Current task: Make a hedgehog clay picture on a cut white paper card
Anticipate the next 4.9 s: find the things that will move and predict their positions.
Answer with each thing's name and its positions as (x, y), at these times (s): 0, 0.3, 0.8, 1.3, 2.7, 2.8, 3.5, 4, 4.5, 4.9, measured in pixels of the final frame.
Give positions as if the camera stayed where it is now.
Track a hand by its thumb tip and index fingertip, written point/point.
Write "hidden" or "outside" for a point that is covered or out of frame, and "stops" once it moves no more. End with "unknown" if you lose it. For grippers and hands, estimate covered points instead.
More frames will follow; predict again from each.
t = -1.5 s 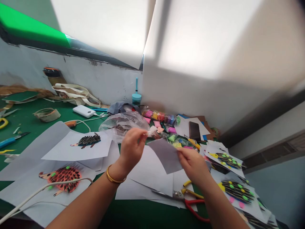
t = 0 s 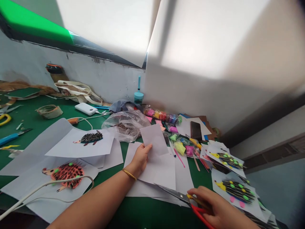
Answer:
small white paper card: (154, 140) (154, 131) (145, 124) (144, 124) (149, 131) (149, 131) (149, 132) (149, 134) (154, 137) (154, 137)
scissors with red and yellow handles: (188, 200) (193, 173) (174, 169) (173, 168) (171, 162) (170, 161) (172, 161) (171, 162) (173, 158) (172, 157)
left hand: (154, 144)/(154, 142) (154, 135)/(153, 132) (145, 129)/(143, 125) (144, 129)/(142, 126) (147, 133)/(146, 130) (146, 133)/(147, 129) (144, 133)/(146, 132) (144, 134)/(146, 133) (149, 138)/(151, 137) (148, 138)/(150, 136)
right hand: (199, 208)/(188, 190) (196, 188)/(184, 173) (187, 181)/(166, 174) (185, 179)/(166, 174) (185, 172)/(163, 168) (185, 171)/(162, 167) (187, 166)/(163, 167) (186, 168)/(164, 169) (189, 165)/(166, 165) (186, 165)/(165, 165)

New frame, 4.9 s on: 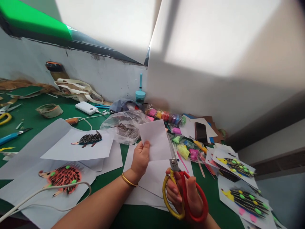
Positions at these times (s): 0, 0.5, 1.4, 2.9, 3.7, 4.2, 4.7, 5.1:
small white paper card: (155, 140) (158, 144) (155, 142) (149, 136) (160, 144) (163, 149) stops
scissors with red and yellow handles: (176, 169) (176, 168) (185, 165) (181, 189) (181, 170) (181, 162) stops
left hand: (149, 141)/(152, 139) (152, 144)/(154, 144) (150, 142)/(152, 140) (146, 137)/(147, 135) (154, 144)/(157, 143) (158, 147)/(160, 148) (157, 148)/(160, 149) (157, 148)/(159, 151)
right hand: (192, 175)/(168, 173) (195, 174)/(169, 171) (202, 173)/(178, 166) (203, 206)/(174, 194) (200, 177)/(174, 175) (199, 165)/(175, 167) (199, 166)/(179, 179) (198, 167)/(178, 180)

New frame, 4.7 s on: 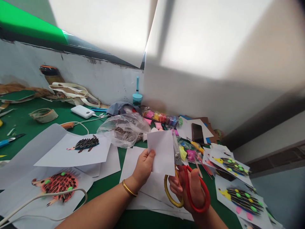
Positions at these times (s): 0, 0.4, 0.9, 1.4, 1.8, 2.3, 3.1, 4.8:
small white paper card: (161, 152) (161, 152) (161, 153) (150, 141) (156, 146) (156, 147) (155, 145) (152, 168)
scissors with red and yellow handles: (179, 163) (180, 165) (187, 162) (186, 200) (186, 199) (189, 196) (197, 183) (199, 185)
left hand: (155, 150)/(158, 152) (155, 150)/(157, 153) (155, 151)/(157, 154) (146, 142)/(147, 139) (152, 146)/(153, 146) stops
right hand: (196, 167)/(177, 181) (195, 168)/(176, 182) (199, 167)/(177, 165) (200, 210)/(184, 196) (200, 203)/(184, 194) (197, 193)/(189, 191) (206, 188)/(201, 174) (162, 161)/(156, 158)

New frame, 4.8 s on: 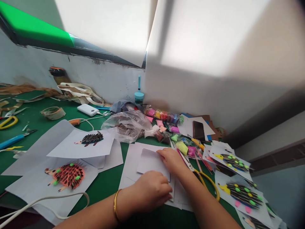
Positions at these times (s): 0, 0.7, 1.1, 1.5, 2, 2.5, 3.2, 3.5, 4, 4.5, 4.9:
small white paper card: (152, 162) (156, 172) (153, 172) (153, 169) (156, 165) stops
white marker pen with blue end: hidden (172, 145) (176, 148) (168, 153) (167, 147) (169, 157) (172, 159) (172, 158) (172, 158) (181, 154) (165, 163)
right hand: (162, 156)/(156, 153) (172, 151)/(172, 147) (178, 156)/(177, 144) (173, 162)/(168, 151) (172, 153)/(167, 147) (165, 151)/(163, 156) (168, 152)/(167, 158) (169, 151)/(168, 157) (170, 151)/(169, 157) (175, 149)/(173, 151) (162, 161)/(159, 159)

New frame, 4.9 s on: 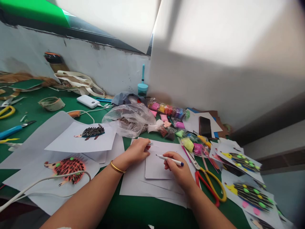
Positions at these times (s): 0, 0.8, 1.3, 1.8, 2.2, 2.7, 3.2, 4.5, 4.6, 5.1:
white marker pen with blue end: (170, 160) (162, 168) (162, 168) (161, 168) (161, 168) (161, 169) (160, 170) (165, 162) stops
right hand: (167, 158)/(164, 156) (158, 167)/(155, 165) (159, 167)/(156, 167) (158, 167)/(155, 166) (158, 167)/(155, 166) (157, 168)/(154, 168) (157, 168)/(154, 169) (162, 160)/(160, 160) stops

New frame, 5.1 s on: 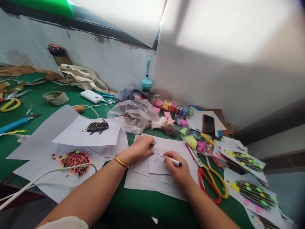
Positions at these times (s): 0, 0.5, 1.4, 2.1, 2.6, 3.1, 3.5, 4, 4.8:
white marker pen with blue end: (170, 160) (166, 166) (166, 166) (172, 160) (170, 159) (173, 159) (172, 164) (173, 159) (173, 158)
right hand: (167, 158)/(163, 157) (162, 165)/(159, 165) (163, 164)/(159, 165) (169, 157)/(166, 158) (167, 157)/(164, 155) (170, 157)/(167, 158) (169, 161)/(166, 164) (170, 157)/(167, 157) (169, 156)/(167, 156)

